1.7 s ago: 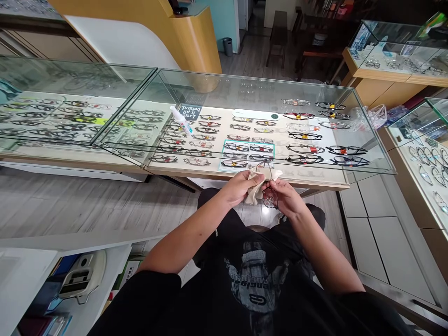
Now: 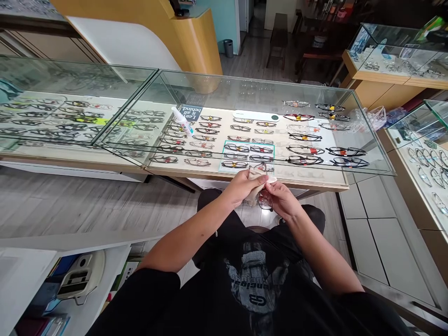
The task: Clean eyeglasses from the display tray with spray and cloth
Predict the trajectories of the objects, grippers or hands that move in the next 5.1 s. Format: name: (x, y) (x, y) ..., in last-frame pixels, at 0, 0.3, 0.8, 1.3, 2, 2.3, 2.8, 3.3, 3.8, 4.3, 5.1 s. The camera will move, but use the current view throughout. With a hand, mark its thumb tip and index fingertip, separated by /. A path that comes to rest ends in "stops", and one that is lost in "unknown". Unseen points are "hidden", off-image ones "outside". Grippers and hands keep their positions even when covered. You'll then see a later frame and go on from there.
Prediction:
left hand: (271, 176)/(266, 178) (265, 166)/(260, 181) (270, 177)/(261, 174) (261, 166)/(259, 171) (267, 167)/(262, 174) (262, 164)/(259, 171) (270, 174)/(263, 172) (265, 164)/(262, 169) (274, 178)/(264, 177) (271, 186)/(265, 175) (273, 173)/(264, 178)

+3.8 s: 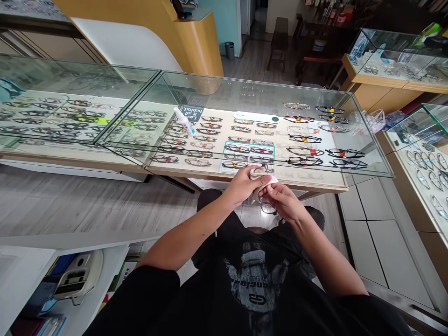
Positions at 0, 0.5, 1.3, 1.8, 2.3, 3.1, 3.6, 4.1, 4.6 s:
cream cleaning cloth: (260, 182) (261, 180) (261, 182) (256, 185) (265, 195) (271, 196) stops
thin-rimmed eyeglasses with red tag: (267, 189) (270, 189) (268, 189) (283, 178) (280, 174) stops
left hand: (275, 178)/(265, 177) (272, 186)/(265, 175) (273, 173)/(264, 178) (253, 171)/(257, 173) (263, 182)/(270, 184) (281, 192)/(281, 187) (281, 182)/(284, 186) (284, 188)/(283, 182) (280, 186)/(281, 187)
right hand: (268, 186)/(263, 194) (272, 187)/(270, 192) (269, 186)/(266, 191) (288, 175)/(282, 181) (285, 173)/(283, 178) (286, 171)/(283, 177) (280, 176)/(279, 182) (280, 174)/(279, 179) (282, 174)/(283, 180)

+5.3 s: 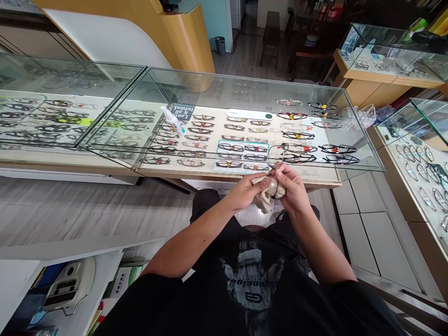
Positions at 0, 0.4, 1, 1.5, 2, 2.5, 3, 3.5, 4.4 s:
cream cleaning cloth: (267, 194) (263, 194) (253, 181) (267, 180) (254, 187) (257, 189) (255, 186) stops
thin-rimmed eyeglasses with red tag: (274, 170) (272, 170) (282, 168) (278, 179) (268, 183) (271, 185) (266, 190) (263, 188) (266, 186)
left hand: (274, 181)/(275, 185) (273, 184)/(267, 188) (257, 178)/(257, 171) (266, 193)/(277, 187) (266, 173)/(254, 179) (266, 178)/(261, 177) (266, 174)/(255, 180) (264, 177)/(257, 176) (265, 179)/(258, 177)
right hand: (276, 171)/(278, 177) (271, 174)/(272, 178) (289, 166)/(289, 173) (278, 167)/(272, 169) (271, 187)/(273, 183) (271, 183)/(272, 189) (261, 189)/(267, 196) (263, 185)/(263, 192) (266, 182)/(265, 188)

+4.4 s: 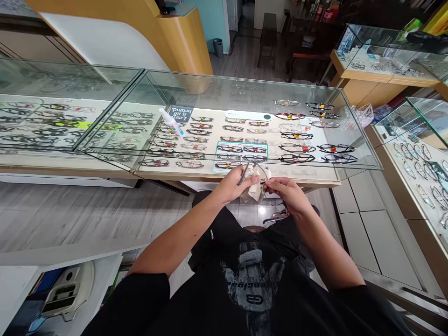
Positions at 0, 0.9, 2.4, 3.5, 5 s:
cream cleaning cloth: (255, 183) (256, 185) (257, 180) (212, 144) (212, 144)
thin-rimmed eyeglasses with red tag: (265, 186) (265, 189) (265, 190) (292, 171) (266, 179)
left hand: (264, 179)/(257, 178) (268, 188)/(258, 181) (267, 171)/(256, 175) (200, 119)/(197, 116) (264, 183)/(263, 188)
right hand: (265, 182)/(264, 188) (265, 185)/(266, 192) (266, 181)/(266, 189) (295, 168)/(295, 173) (267, 183)/(268, 183)

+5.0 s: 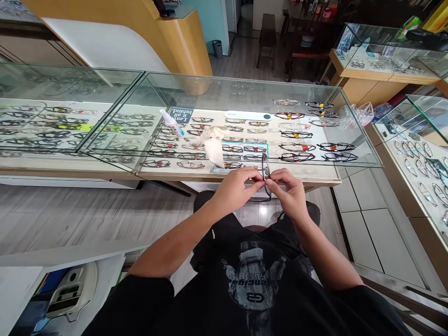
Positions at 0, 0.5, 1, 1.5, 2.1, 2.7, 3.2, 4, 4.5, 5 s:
thin-rimmed eyeglasses with red tag: (266, 177) (293, 166) (269, 179) (264, 183) (325, 146) (330, 126) (328, 130) stops
black-framed eyeglasses: (336, 147) (336, 147) (336, 147) (336, 147) (336, 147) (336, 147) (336, 147) (334, 146) (313, 134) (264, 173)
left hand: (265, 182)/(264, 186) (256, 183)/(255, 168) (253, 176)/(258, 173) (255, 178)/(257, 181) (254, 175)/(258, 168) (250, 170)/(253, 169) (249, 170)/(252, 170) (249, 171)/(252, 170) (252, 166)/(254, 165) (259, 174)/(262, 174)
right hand: (268, 181)/(268, 181) (295, 169)/(293, 171) (271, 179)/(272, 185) (265, 185)/(267, 189) (321, 150)/(321, 151) (333, 128)/(334, 127) (330, 131)/(329, 130) (339, 145)/(335, 143) (322, 136)/(316, 133) (269, 175)/(259, 173)

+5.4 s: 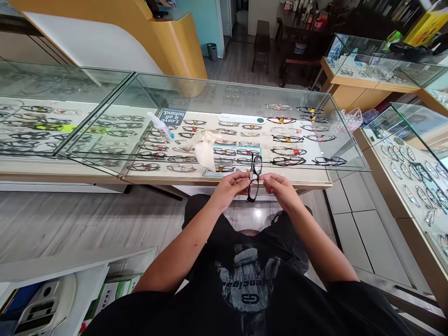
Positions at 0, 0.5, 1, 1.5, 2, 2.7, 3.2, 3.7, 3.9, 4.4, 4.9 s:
small white spray bottle: (161, 126) (161, 126) (161, 126) (161, 126) (161, 126) (161, 126) (161, 126) (159, 125) (157, 128) (206, 171) (242, 184)
black-framed eyeglasses: (255, 178) (255, 182) (269, 174) (268, 188) (260, 201) (264, 211) (269, 209) (277, 201) (277, 200) (265, 196) (255, 199)
left hand: (251, 182)/(251, 178) (253, 185)/(252, 181) (247, 183)/(242, 183) (244, 189)/(241, 195) (252, 189)/(259, 190) (252, 193)/(256, 193) (198, 146)/(202, 147) (175, 123)/(164, 121) (171, 125)/(164, 129) (195, 150)/(211, 182) (251, 179)/(238, 190)
right hand: (264, 177)/(261, 181) (259, 182)/(259, 185) (272, 176)/(272, 178) (269, 191)/(270, 193) (263, 206)/(262, 206) (265, 214)/(264, 216) (275, 212)/(271, 213) (279, 204)/(278, 201) (280, 202)/(279, 200) (267, 196)/(269, 199) (256, 198)/(258, 203)

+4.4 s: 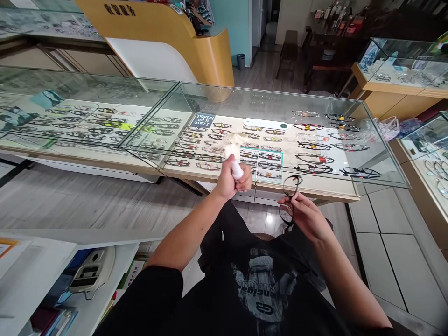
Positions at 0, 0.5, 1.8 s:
small white spray bottle: (237, 170) (266, 185) (261, 183)
black-framed eyeglasses: (289, 200) (278, 201) (280, 200)
left hand: (230, 150)/(239, 180) (276, 182)/(261, 191) (277, 193)/(264, 180)
right hand: (292, 200)/(292, 203) (280, 201)/(281, 206) (286, 197)/(282, 202)

